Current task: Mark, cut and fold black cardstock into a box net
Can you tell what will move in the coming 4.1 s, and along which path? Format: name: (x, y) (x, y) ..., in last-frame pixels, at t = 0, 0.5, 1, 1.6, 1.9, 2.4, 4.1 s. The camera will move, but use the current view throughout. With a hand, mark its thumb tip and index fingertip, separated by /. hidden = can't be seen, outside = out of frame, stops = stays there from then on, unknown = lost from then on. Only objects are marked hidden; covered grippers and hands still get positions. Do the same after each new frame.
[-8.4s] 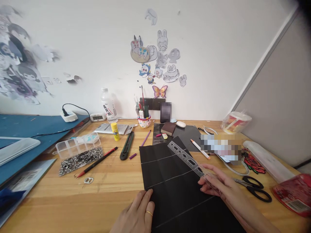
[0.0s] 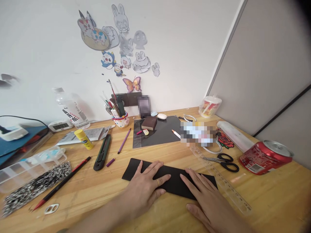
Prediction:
black cardstock with white lines: (172, 180) (172, 184) (169, 196) (164, 196) (166, 196) (166, 198) (160, 187)
left hand: (164, 190)/(171, 177) (153, 188)/(168, 181) (142, 216)/(167, 181) outside outside outside/(146, 229) (139, 230)/(150, 216)
right hand: (188, 203)/(180, 178) (212, 228)/(199, 206) (199, 226)/(191, 192) (211, 195)/(200, 184) (210, 198)/(202, 186) (229, 180)/(227, 168) unknown

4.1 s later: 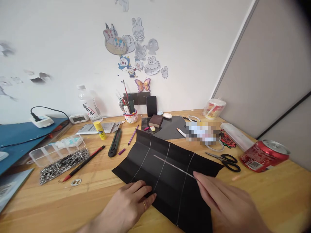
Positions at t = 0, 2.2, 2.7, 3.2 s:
black cardstock with white lines: (165, 176) (166, 162) (166, 162) (167, 170)
left hand: (149, 201)/(157, 195) (151, 186)/(156, 185) unknown

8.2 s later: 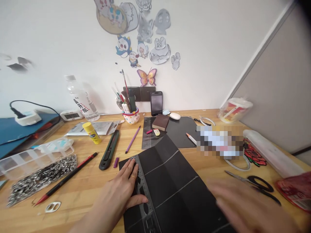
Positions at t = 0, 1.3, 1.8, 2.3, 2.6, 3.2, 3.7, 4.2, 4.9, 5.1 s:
clear stencil ruler: (145, 197) (143, 187) (144, 189) (144, 190) (144, 191) (144, 191) (145, 192) (145, 197) (145, 200) (145, 201)
white marker with orange ends: (192, 139) (155, 145) (156, 148) (156, 154) (155, 154) (154, 154) (159, 164) (173, 194) (193, 232) (190, 207)
right hand: (219, 183)/(210, 172) (149, 151)/(150, 143) (149, 147)/(146, 150) (146, 153)/(146, 155) (146, 154)/(146, 156) (146, 155)/(146, 157) (150, 164)/(151, 168) (160, 192)/(162, 199) (176, 226)/outside (176, 205)/(170, 205)

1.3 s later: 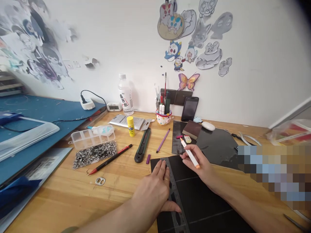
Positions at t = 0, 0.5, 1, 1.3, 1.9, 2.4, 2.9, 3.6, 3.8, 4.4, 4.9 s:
clear stencil ruler: (174, 194) (175, 198) (175, 198) (175, 199) (175, 199) (175, 200) (175, 206) (176, 209) (176, 211) outside outside
white marker with orange ends: (190, 154) (192, 158) (189, 163) (188, 163) (187, 163) (193, 176) (211, 217) outside outside outside outside
left hand: (182, 215)/(168, 169) (182, 215)/(168, 168) (182, 215)/(168, 168) (182, 214)/(168, 169) (181, 215)/(167, 168) (181, 213)/(168, 168) (180, 212)/(167, 168) (179, 210)/(168, 168) (180, 214)/(169, 171) outside/(183, 227) outside/(184, 230)
right hand: (185, 159)/(186, 151) (187, 155)/(182, 156) (181, 160)/(181, 162) (180, 160)/(181, 163) (181, 161)/(180, 163) (186, 173)/(187, 177) (199, 210)/(202, 218) outside outside/(212, 229) outside/(216, 230) outside

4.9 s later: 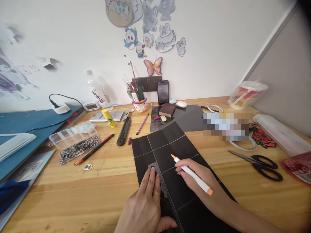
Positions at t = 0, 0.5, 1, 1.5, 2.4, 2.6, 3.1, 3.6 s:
white marker with orange ends: (192, 175) (193, 176) (193, 176) (193, 176) (193, 176) (193, 177) (188, 176) (178, 170)
right hand: (182, 171)/(176, 170) (183, 174)/(174, 169) (184, 175)/(173, 170) (183, 173)/(173, 169) (184, 174)/(173, 169) (184, 174)/(173, 169) (178, 171)/(171, 168) (171, 169)/(166, 171)

